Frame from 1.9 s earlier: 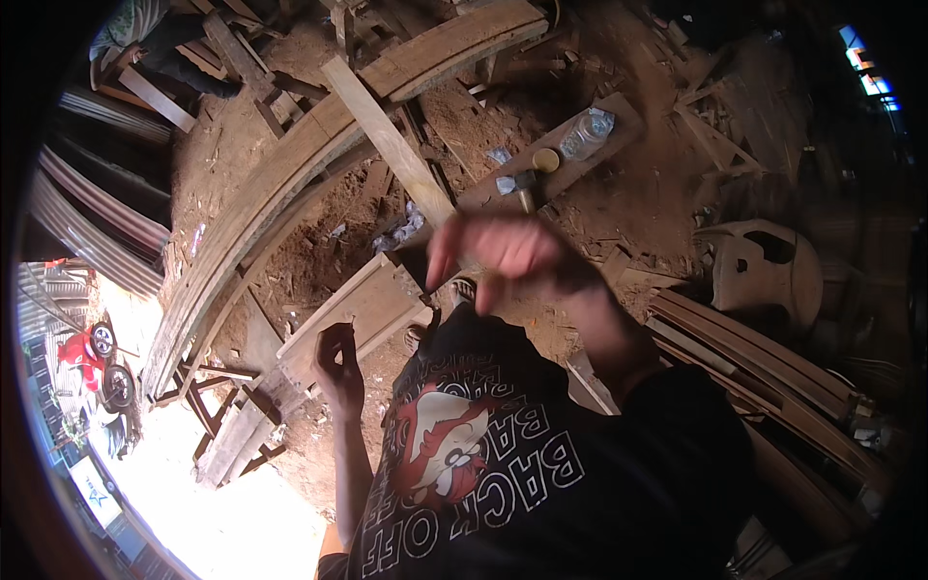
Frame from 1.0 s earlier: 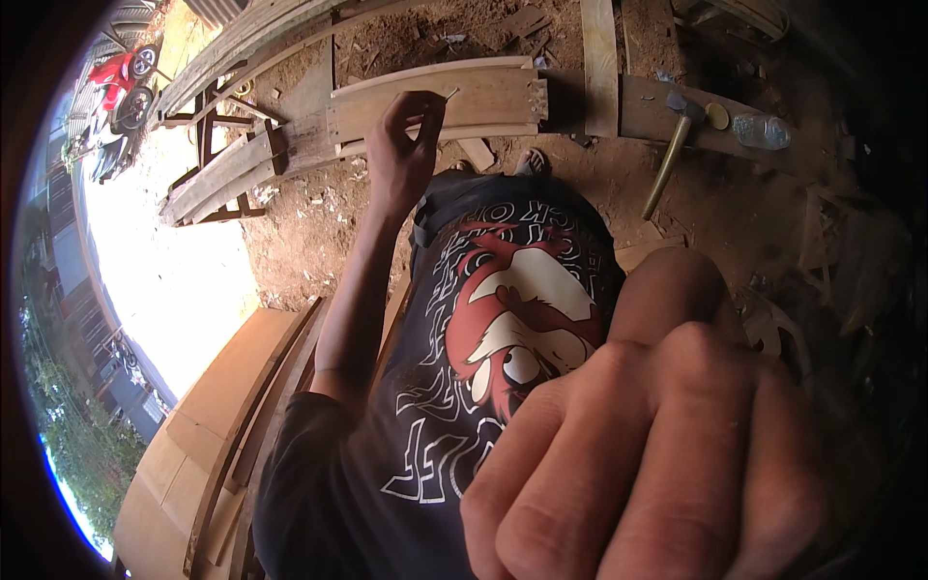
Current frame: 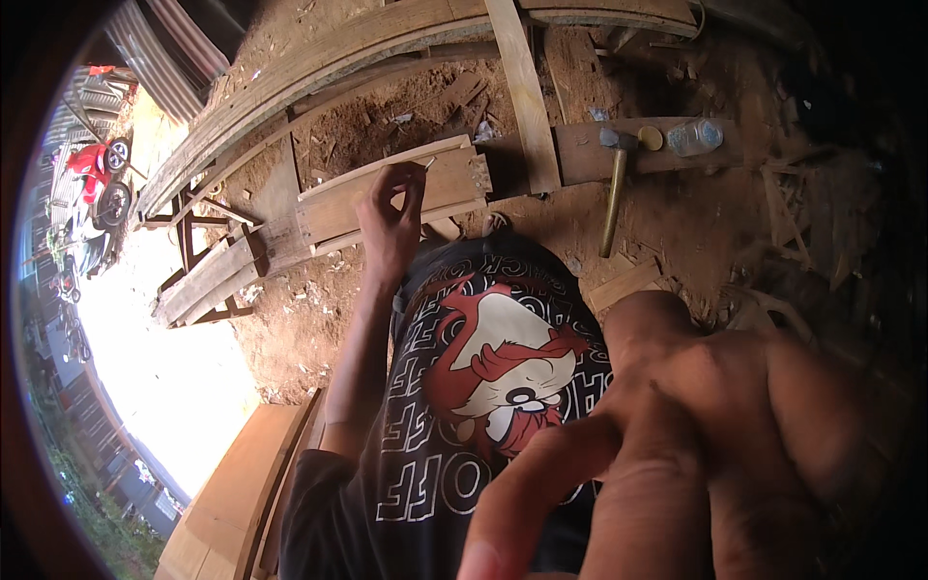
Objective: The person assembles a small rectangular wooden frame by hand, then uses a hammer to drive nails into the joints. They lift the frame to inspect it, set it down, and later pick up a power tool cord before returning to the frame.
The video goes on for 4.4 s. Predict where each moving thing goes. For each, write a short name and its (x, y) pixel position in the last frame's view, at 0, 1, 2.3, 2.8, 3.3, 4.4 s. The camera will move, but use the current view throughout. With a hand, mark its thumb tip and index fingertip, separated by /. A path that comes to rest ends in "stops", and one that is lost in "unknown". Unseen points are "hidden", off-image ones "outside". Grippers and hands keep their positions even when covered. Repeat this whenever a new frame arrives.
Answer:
yellow-handled hammer: (616, 183) (616, 183) (613, 178) (616, 173) (612, 187) (520, 203)
small metal nail: (431, 162) (471, 158) hidden hidden hidden hidden
left hand: (419, 176)/(421, 169) (469, 175)/(469, 163) (457, 166)/(463, 156) (463, 174)/(470, 160) (461, 175)/(467, 160) (445, 199)/(419, 146)
right hand: (635, 572)/outside (477, 164)/(478, 153) (590, 223)/(602, 222) (600, 207)/(612, 207) (597, 228)/(598, 231) (529, 253)/(538, 229)

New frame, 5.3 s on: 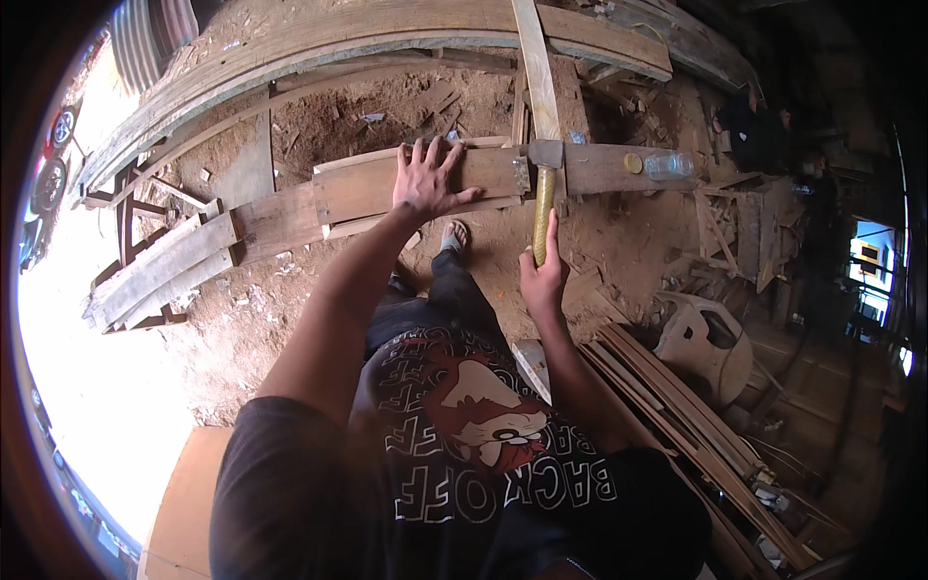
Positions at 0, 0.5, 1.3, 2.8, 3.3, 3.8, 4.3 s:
yellow-handled hammer: (544, 200) (545, 203) (527, 204) (550, 224) (539, 221) (548, 208) (542, 214)
right hand: (528, 252)/(556, 211) (526, 251)/(554, 214) (513, 253)/(540, 212) (546, 271)/(563, 233) (527, 263)/(554, 230) (519, 244)/(556, 219) (522, 251)/(548, 227)

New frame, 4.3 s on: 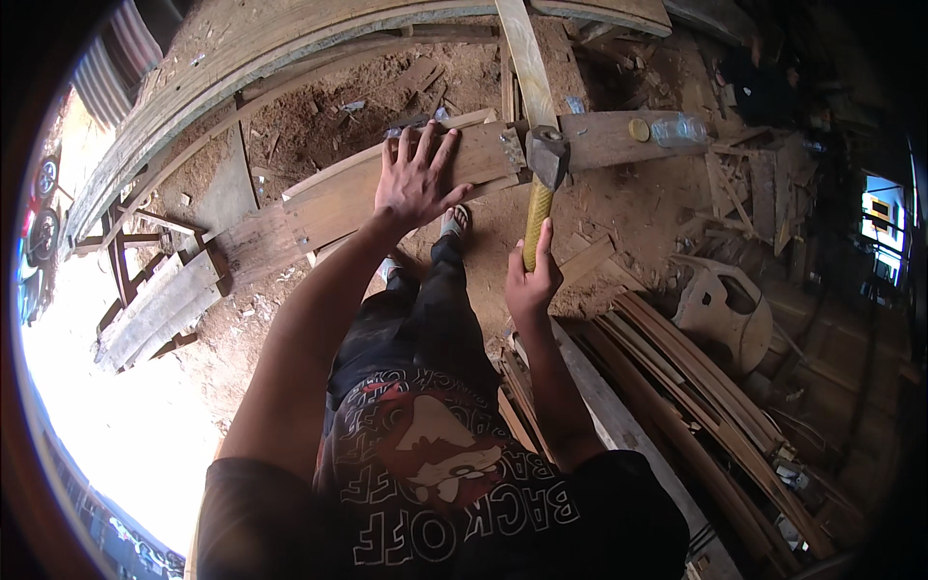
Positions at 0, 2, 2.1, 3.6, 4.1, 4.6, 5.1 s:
yellow-handled hammer: (539, 203) (518, 172) (526, 184) (529, 193) (525, 179) (534, 168) (523, 172)
left hand: (470, 184)/(454, 127) (468, 181)/(447, 126) (468, 186)/(446, 128) (473, 196)/(435, 134) stops
right hand: (521, 246)/(547, 218) (529, 214)/(540, 176) (536, 220)/(545, 181) (516, 230)/(529, 230) (515, 213)/(541, 186) (521, 201)/(551, 175) (516, 207)/(545, 180)

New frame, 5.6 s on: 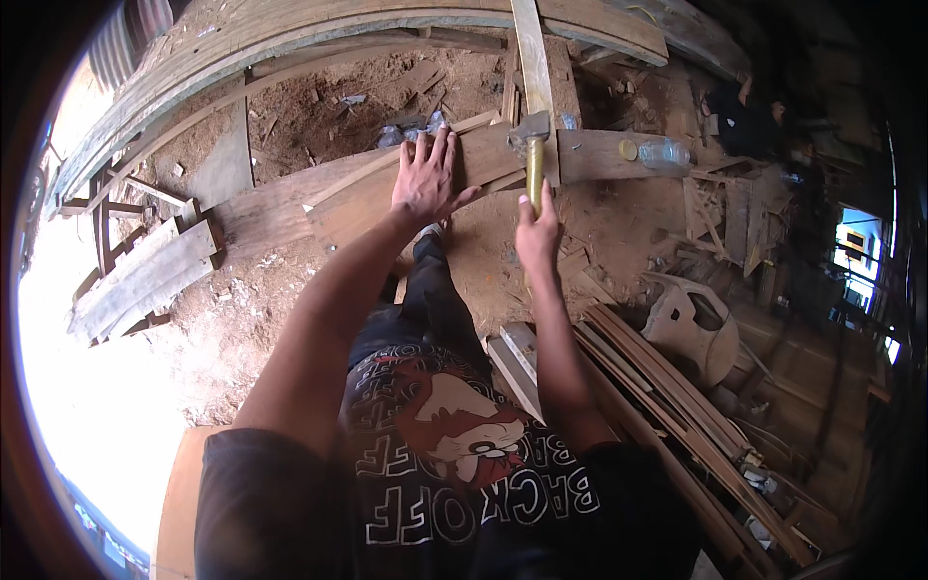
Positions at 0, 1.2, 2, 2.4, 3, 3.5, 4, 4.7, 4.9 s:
yellow-handled hammer: (535, 167) (609, 170) (583, 224) (599, 220) (592, 194) (593, 183) (568, 174) (580, 184) (548, 179)
left hand: (478, 189)/(449, 133) (480, 186)/(449, 129) (502, 150)/(494, 120) (493, 146)/(479, 125) (485, 151)/(482, 111) (484, 139)/(471, 114) (476, 145)/(456, 130) (401, 148)/(384, 130) (401, 147)/(389, 143)
right hand: (531, 196)/(556, 179) (577, 201)/(599, 183) (572, 246)/(572, 240) (592, 239)/(591, 234) (587, 212)/(587, 208) (585, 201)/(595, 193) (563, 200)/(574, 186) (573, 204)/(579, 203) (552, 206)/(559, 201)

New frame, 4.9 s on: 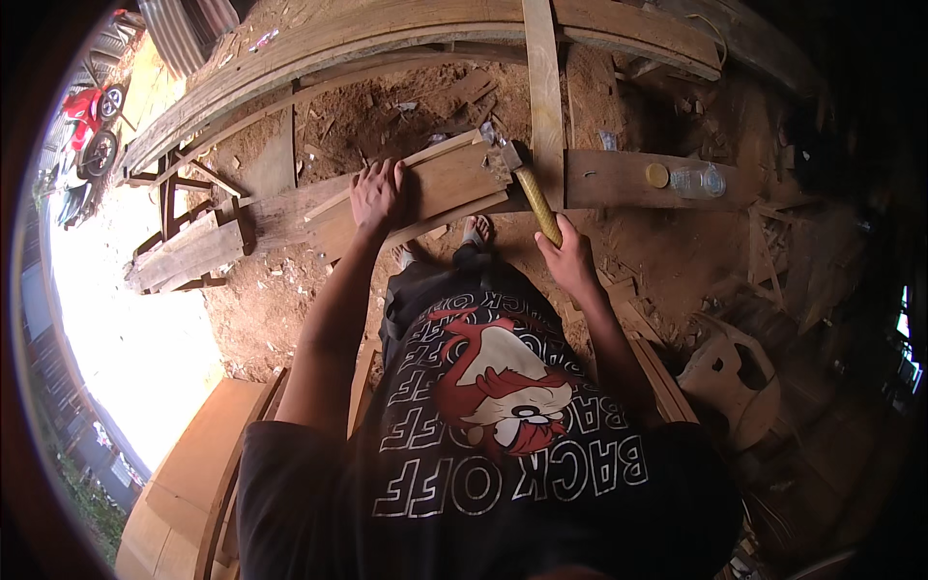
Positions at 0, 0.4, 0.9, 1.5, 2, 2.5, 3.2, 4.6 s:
yellow-handled hammer: (539, 204) (538, 193) (566, 174) (533, 197) (519, 198) (529, 178) (550, 179) (604, 188)
left hand: (398, 166)/(392, 161) (409, 164)/(401, 167) (413, 164)/(404, 164) (416, 162)/(407, 164) (415, 161)/(407, 163) (414, 160)/(407, 162) (414, 160)/(406, 161) (444, 208)/(426, 169)
right hand: (539, 234)/(551, 229) (540, 230)/(550, 199) (552, 209)/(557, 199) (526, 224)/(544, 222) (522, 221)/(535, 224) (530, 204)/(541, 215) (533, 211)/(543, 217) (595, 180)/(618, 168)

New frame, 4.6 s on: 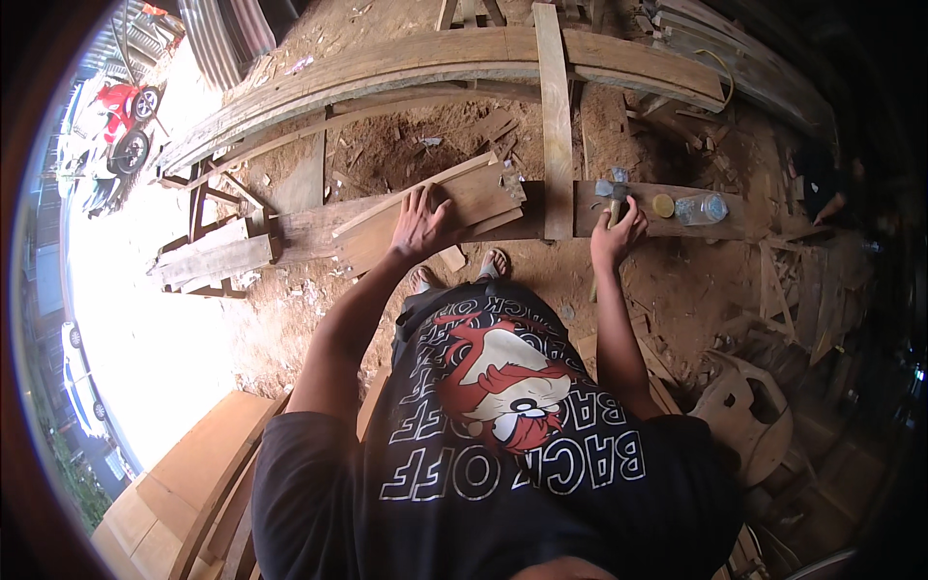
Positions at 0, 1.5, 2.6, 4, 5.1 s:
rectangular wooden box frame: (432, 213) (449, 212) (455, 210) (454, 217) (432, 216)
left hand: (463, 233)/(448, 196) (344, 222)/(361, 245) (353, 172)/(365, 188) (361, 233)/(355, 219) (347, 302)/(383, 312)
right hand: (605, 211)/(626, 198) (532, 172)/(544, 173) (538, 166)/(539, 182) (530, 221)/(546, 202) (561, 329)/(562, 326)

